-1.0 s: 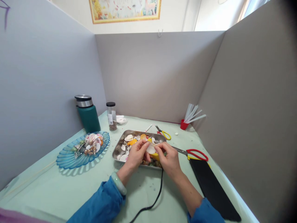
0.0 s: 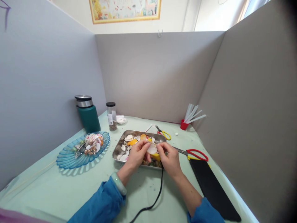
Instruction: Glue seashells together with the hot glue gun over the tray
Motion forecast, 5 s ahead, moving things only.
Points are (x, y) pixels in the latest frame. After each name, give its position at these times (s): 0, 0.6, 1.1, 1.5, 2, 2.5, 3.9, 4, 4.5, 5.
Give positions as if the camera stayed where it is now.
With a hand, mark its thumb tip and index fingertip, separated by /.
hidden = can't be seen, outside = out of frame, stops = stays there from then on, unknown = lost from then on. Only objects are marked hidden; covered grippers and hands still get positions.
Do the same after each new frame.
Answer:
white seashell craft piece: (152, 148) (153, 149) (142, 143) (142, 143) (149, 146) (151, 149) (151, 149) (151, 150) (152, 151) (152, 152)
yellow hot glue gun: (155, 154) (155, 154) (149, 150) (151, 148) (152, 142) stops
left hand: (151, 143)/(151, 146) (153, 145)/(151, 150) (141, 137)/(141, 141) (141, 137)/(140, 141) (150, 142)/(149, 146) (152, 144)/(152, 146) (150, 143)/(151, 148) (150, 143)/(152, 148) (153, 145)/(151, 147) (153, 146)/(151, 148)
right hand: (158, 145)/(157, 150) (158, 146)/(157, 151) (152, 153)/(158, 154) (156, 152)/(159, 154) (156, 146)/(156, 150) stops

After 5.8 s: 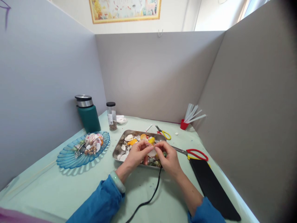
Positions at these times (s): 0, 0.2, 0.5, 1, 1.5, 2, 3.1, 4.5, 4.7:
left hand: (155, 146)/(151, 148) (155, 147)/(152, 148) (155, 148)/(152, 148) (156, 149)/(152, 148) (155, 148)/(153, 148) (152, 144)/(151, 146) (153, 145)/(153, 148) (152, 145)/(155, 146) (152, 144)/(156, 142)
right hand: (156, 148)/(155, 149) (156, 148)/(155, 149) (157, 148)/(155, 149) (157, 148)/(155, 149) (157, 148)/(155, 149) (155, 150)/(152, 145) (156, 150)/(152, 146) (157, 149)/(154, 145) (158, 148)/(156, 142)

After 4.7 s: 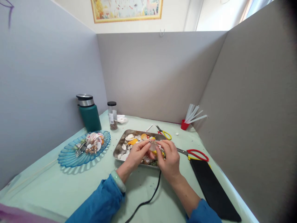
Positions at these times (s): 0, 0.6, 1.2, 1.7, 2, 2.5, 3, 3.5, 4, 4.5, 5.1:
left hand: (152, 144)/(156, 142) (155, 151)/(155, 141) (152, 145)/(150, 145) (153, 144)/(152, 146) (154, 145)/(152, 147) (153, 145)/(151, 148) (151, 143)/(151, 146) (152, 144)/(152, 145) (151, 144)/(151, 147) (151, 142)/(149, 137) (152, 145)/(154, 138)
right hand: (159, 148)/(157, 142) (156, 147)/(156, 142) (158, 147)/(156, 143) (157, 147)/(155, 146) (157, 148)/(154, 149) (156, 148)/(155, 150) (157, 147)/(154, 146) (157, 147)/(155, 148) (156, 147)/(155, 151) (157, 147)/(154, 145) (159, 146)/(157, 142)

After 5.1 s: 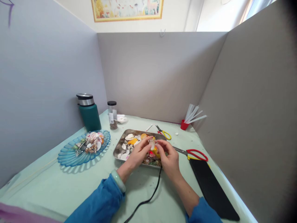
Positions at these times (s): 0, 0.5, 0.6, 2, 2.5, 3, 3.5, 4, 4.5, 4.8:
white seashell craft piece: (152, 144) (151, 149) (151, 149) (148, 150) (150, 150) stops
left hand: (152, 145)/(154, 137) (152, 145)/(156, 145) (153, 145)/(156, 146) (151, 143)/(149, 149) stops
right hand: (159, 145)/(156, 142) (157, 147)/(156, 146) (157, 147)/(156, 146) (154, 150)/(154, 151) (155, 149)/(154, 152) stops

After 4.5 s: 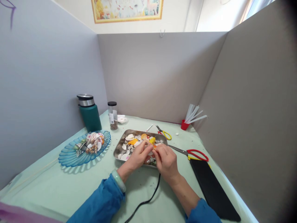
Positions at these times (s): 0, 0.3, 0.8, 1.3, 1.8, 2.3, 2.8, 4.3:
right hand: (155, 150)/(154, 153) (155, 150)/(154, 153) (156, 148)/(155, 150) (155, 150)/(154, 147) (157, 149)/(153, 148) (156, 149)/(154, 147) (156, 150)/(155, 145) (156, 150)/(156, 153)

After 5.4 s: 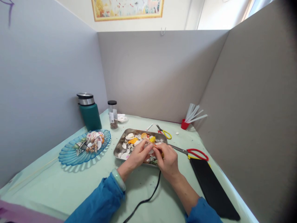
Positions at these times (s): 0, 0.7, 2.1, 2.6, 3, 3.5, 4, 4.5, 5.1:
white seashell craft piece: (151, 151) (153, 149) (153, 151) (153, 151) (155, 149) (153, 147) (153, 148) (153, 148) (154, 143)
left hand: (153, 144)/(151, 149) (153, 143)/(152, 148) (155, 147)/(151, 155) (155, 148)/(154, 154) (156, 148)/(161, 146) (157, 153)/(154, 138) (154, 144)/(153, 146) (153, 144)/(152, 148) (154, 145)/(153, 140)
right hand: (155, 149)/(155, 151) (157, 147)/(157, 145) (158, 148)/(153, 144) (157, 148)/(153, 144) (159, 146)/(157, 142) (158, 147)/(156, 146) (158, 146)/(155, 147) (157, 147)/(155, 149) (160, 145)/(158, 142)

